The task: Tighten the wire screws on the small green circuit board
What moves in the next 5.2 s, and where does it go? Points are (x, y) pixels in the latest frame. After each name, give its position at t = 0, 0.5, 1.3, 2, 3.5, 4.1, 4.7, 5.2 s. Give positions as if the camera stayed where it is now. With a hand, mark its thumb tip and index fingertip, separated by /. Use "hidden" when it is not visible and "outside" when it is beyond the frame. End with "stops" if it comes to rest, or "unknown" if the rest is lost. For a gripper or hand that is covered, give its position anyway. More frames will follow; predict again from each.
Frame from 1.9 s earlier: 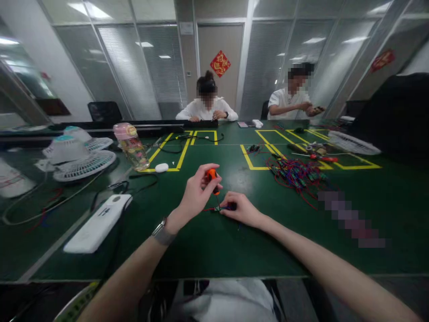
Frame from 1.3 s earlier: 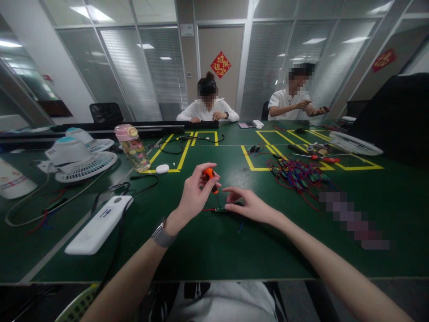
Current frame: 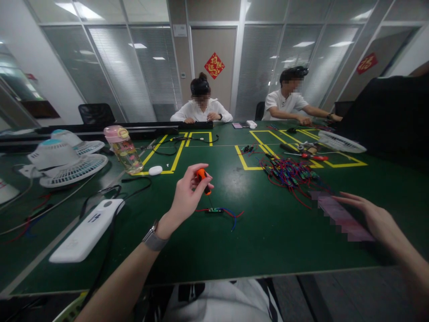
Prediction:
orange and black screwdriver: (205, 183) (205, 183) (209, 186) (209, 187) (211, 190) (207, 188) stops
left hand: (209, 179)/(208, 167) (209, 179)/(208, 167) (214, 184)/(214, 172) (214, 183)/(214, 172) (216, 180)/(220, 177) (208, 179)/(213, 170) stops

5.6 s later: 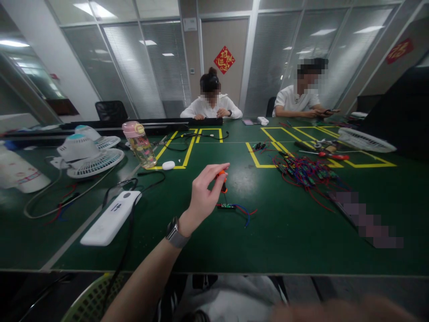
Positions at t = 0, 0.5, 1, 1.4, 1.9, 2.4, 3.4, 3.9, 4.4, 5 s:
orange and black screwdriver: (223, 184) (221, 181) (225, 183) (221, 181) (221, 184) (218, 182) (218, 180) (226, 176) stops
small green circuit board with wires: (227, 206) (227, 205) (227, 205) (227, 204) (227, 204) (226, 204) (227, 204) (228, 199) stops
left hand: (223, 176)/(230, 166) (222, 174)/(227, 163) (226, 176)/(234, 166) (221, 172)/(226, 165) (224, 174)/(227, 168) (222, 173)/(224, 167) (217, 170)/(223, 164) (229, 167)/(232, 163) (223, 170)/(224, 164) (222, 168)/(227, 159)

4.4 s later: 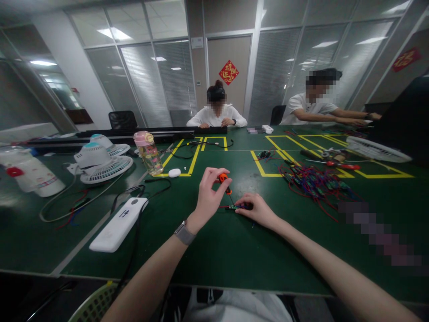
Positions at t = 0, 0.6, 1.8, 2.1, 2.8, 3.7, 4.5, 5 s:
left hand: (229, 179)/(230, 173) (228, 178)/(233, 169) (233, 182)/(237, 171) (230, 179)/(234, 171) (230, 181)/(235, 168) (230, 180)/(235, 166) (231, 180)/(233, 172) (227, 177)/(232, 165)

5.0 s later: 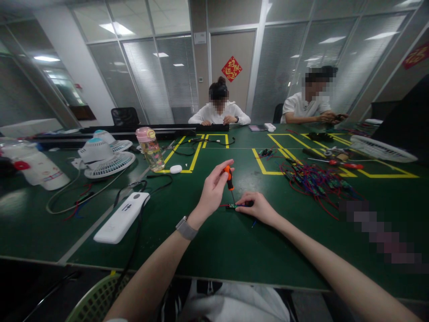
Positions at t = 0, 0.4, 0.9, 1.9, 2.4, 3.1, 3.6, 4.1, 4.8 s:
left hand: (227, 173)/(233, 161) (235, 177)/(236, 169) (236, 178)/(238, 172) (235, 177)/(236, 163) (244, 183)/(250, 172) (240, 181)/(236, 173) (231, 174)/(239, 167) (229, 174)/(235, 164) (229, 173)/(235, 165)

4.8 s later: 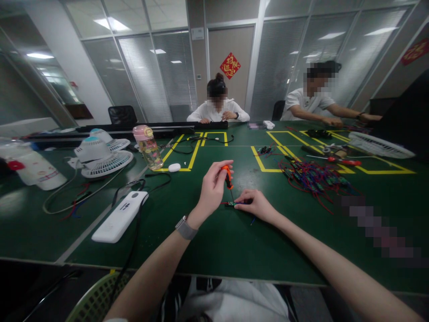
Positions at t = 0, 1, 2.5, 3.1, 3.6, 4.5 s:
left hand: (227, 170)/(234, 162) (238, 170)/(244, 160) (234, 175)/(238, 165) (230, 175)/(232, 165) (228, 170)/(231, 160) (225, 173)/(229, 158)

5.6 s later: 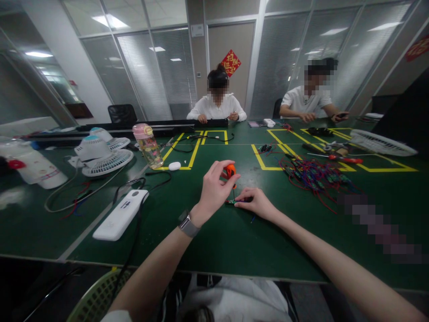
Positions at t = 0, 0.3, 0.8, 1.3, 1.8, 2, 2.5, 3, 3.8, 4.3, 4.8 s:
left hand: (239, 176)/(235, 163) (239, 177)/(244, 164) (241, 177)/(241, 166) (239, 176)/(237, 164) (245, 179)/(247, 167) (237, 177)/(242, 162) (235, 173)/(238, 160) (230, 175)/(235, 157) (233, 174)/(235, 158) (234, 174)/(235, 164) (234, 176)/(235, 164)

